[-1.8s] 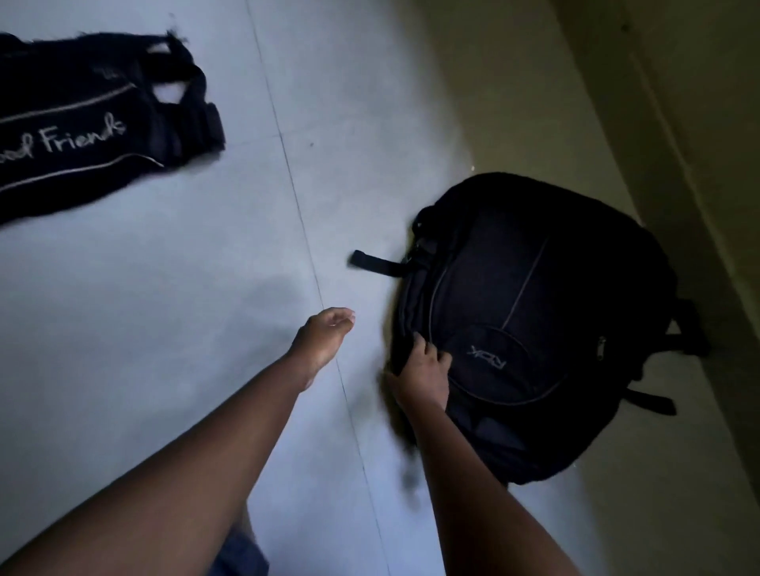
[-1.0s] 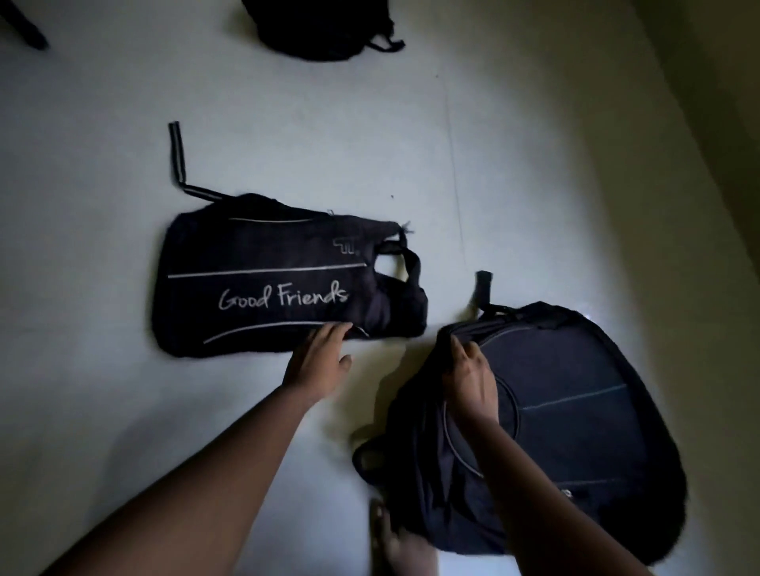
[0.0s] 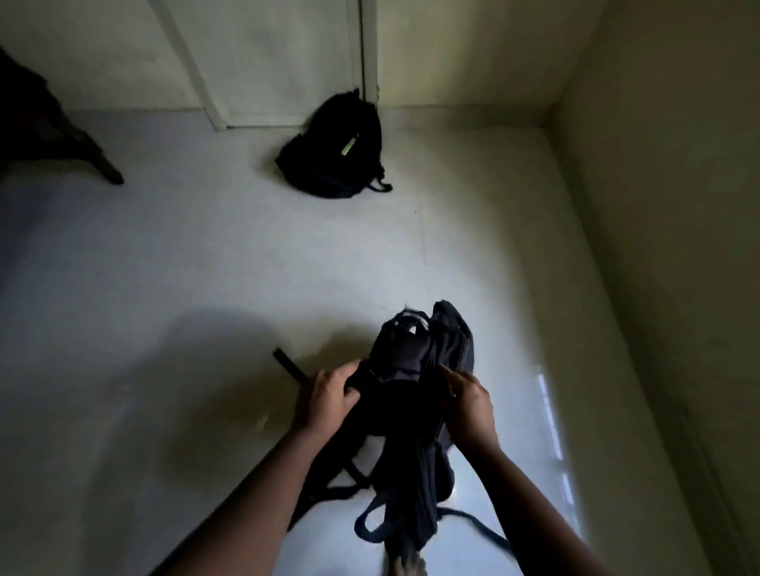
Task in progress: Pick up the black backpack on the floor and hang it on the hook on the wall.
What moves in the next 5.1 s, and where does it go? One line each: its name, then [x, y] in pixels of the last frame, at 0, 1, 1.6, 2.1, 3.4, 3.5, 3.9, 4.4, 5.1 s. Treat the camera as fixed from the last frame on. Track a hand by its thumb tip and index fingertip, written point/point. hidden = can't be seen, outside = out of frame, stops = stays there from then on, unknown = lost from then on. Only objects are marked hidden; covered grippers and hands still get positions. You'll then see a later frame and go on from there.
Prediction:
black backpack with RDK logo: [430, 422] [558, 170] [618, 129] [542, 86] stops
black "Good Friends" backpack: [362, 410] [429, 205] [524, 147] [530, 105] [497, 52] [503, 28] outside outside hidden
left hand: [353, 386]/[364, 357] [484, 111]/[490, 107] [561, 73]/[580, 71] [576, 15]/[588, 16] outside outside outside unknown
right hand: [441, 391]/[432, 365] [588, 114]/[581, 117] [646, 88]/[631, 107] [608, 30]/[617, 10] outside outside outside unknown

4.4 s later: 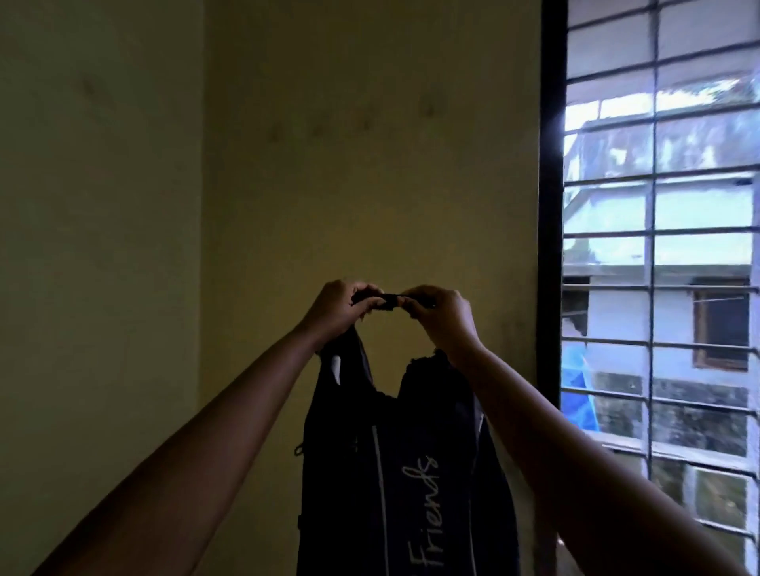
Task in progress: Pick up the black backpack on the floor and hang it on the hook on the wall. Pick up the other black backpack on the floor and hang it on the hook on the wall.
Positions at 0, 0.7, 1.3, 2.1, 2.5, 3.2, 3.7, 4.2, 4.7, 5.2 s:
black "Good Friends" backpack: [404, 487] [402, 283] [410, 234] [396, 242] [385, 259] [360, 304] stops
left hand: [380, 296]/[383, 292] [372, 156]/[375, 161] [356, 131]/[357, 128] [357, 139]/[356, 139] [341, 144]/[341, 137] [343, 300]/[354, 300] outside outside outside outside
right hand: [399, 294]/[399, 292] [394, 164]/[392, 158] [375, 130]/[374, 125] [366, 136]/[369, 133] [363, 143]/[368, 145] [396, 290]/[393, 298] outside outside outside outside

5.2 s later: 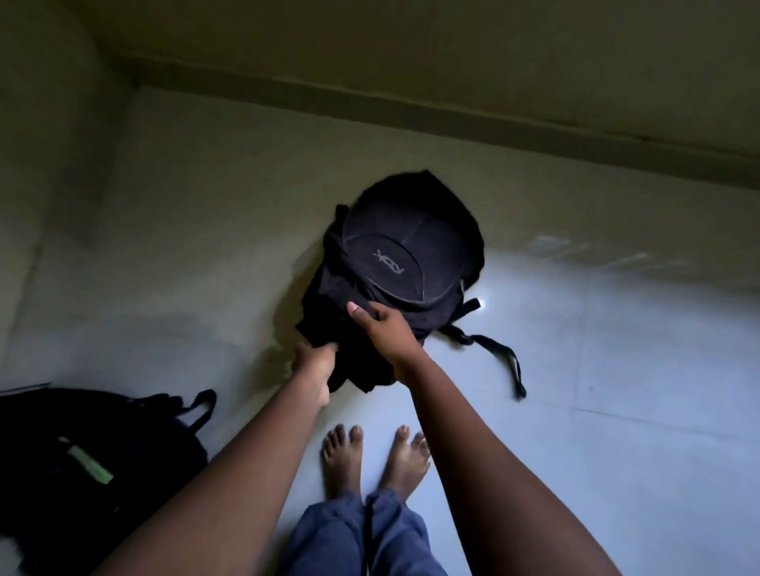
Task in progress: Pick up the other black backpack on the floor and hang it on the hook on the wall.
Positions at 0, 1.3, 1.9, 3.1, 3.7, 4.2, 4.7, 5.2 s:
black backpack with RDK logo: [398, 271] outside hidden hidden hidden hidden hidden hidden

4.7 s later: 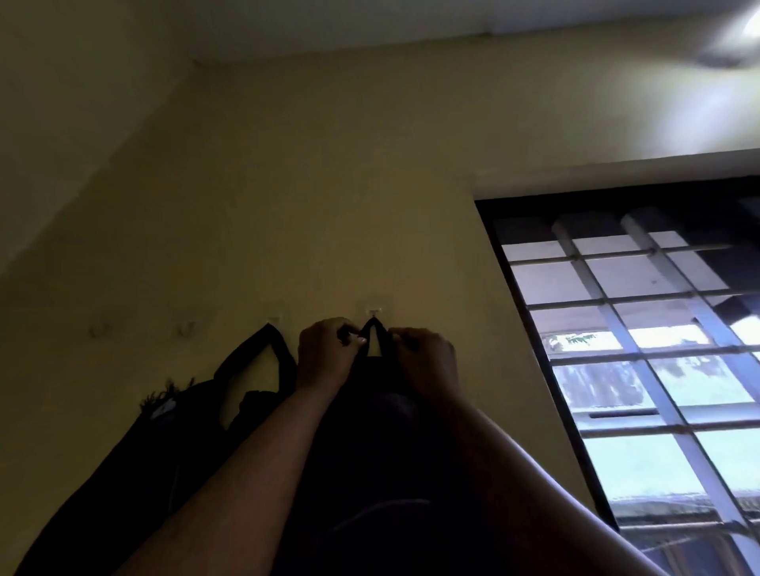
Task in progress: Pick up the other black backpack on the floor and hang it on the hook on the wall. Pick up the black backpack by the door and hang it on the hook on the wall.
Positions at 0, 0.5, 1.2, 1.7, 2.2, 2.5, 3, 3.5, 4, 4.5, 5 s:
black backpack with RDK logo: [386, 481] outside stops
left hand: [362, 332]/[356, 327] [336, 320]/[325, 325] unknown
right hand: [394, 337]/[388, 331] [429, 334]/[405, 340] unknown

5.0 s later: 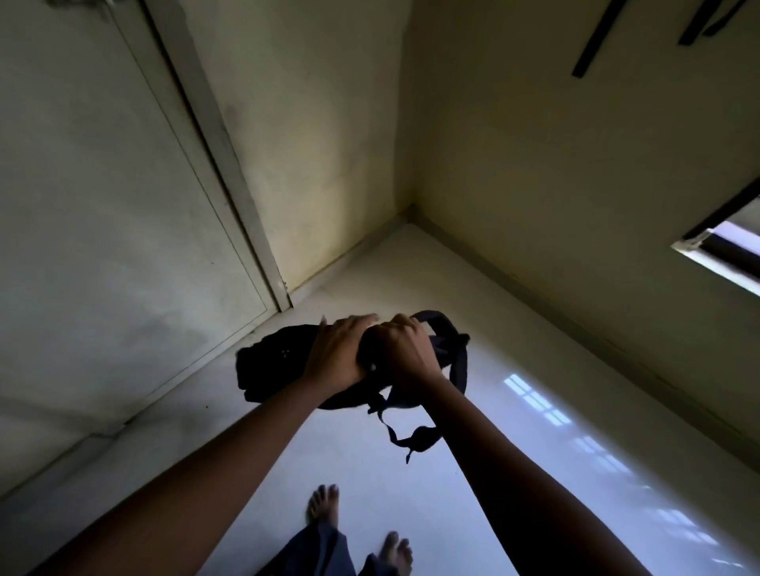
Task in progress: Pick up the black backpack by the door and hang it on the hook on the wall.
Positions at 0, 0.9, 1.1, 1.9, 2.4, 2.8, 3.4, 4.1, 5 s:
black backpack with green zipper: [350, 362] [428, 388] [424, 396] [465, 338] [490, 149] outside outside outside outside
left hand: [369, 354]/[373, 321] [437, 356]/[437, 343] [444, 367]/[443, 348] [499, 239]/[488, 229] outside outside outside outside outside
right hand: [376, 344]/[371, 344] [497, 323]/[499, 333] [493, 319]/[486, 334] [510, 236]/[511, 243] outside outside outside outside outside

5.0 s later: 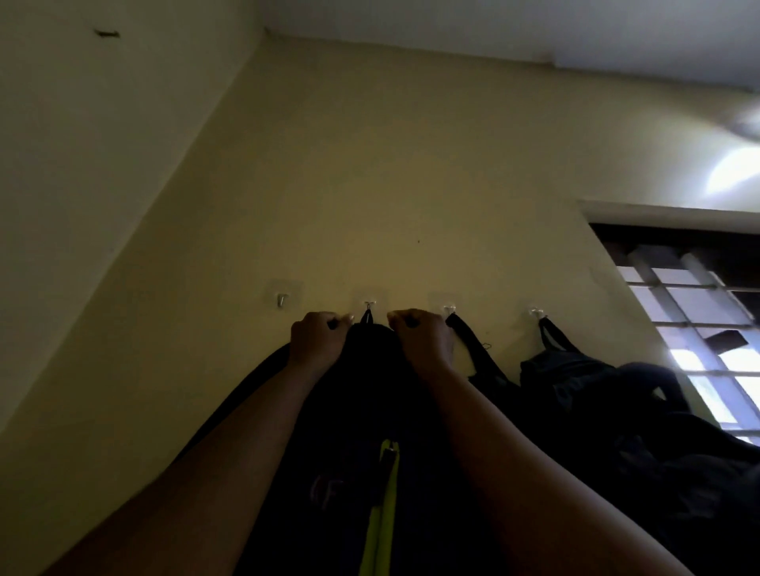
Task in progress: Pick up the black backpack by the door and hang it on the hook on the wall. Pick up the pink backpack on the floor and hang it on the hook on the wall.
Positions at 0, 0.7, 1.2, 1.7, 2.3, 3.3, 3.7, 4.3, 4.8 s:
black backpack with green zipper: [362, 463] outside outside hidden hidden hidden hidden hidden hidden
left hand: [352, 312]/[346, 324] [434, 425]/[417, 418] unknown
right hand: [390, 313]/[390, 316] [633, 430]/[579, 453] unknown

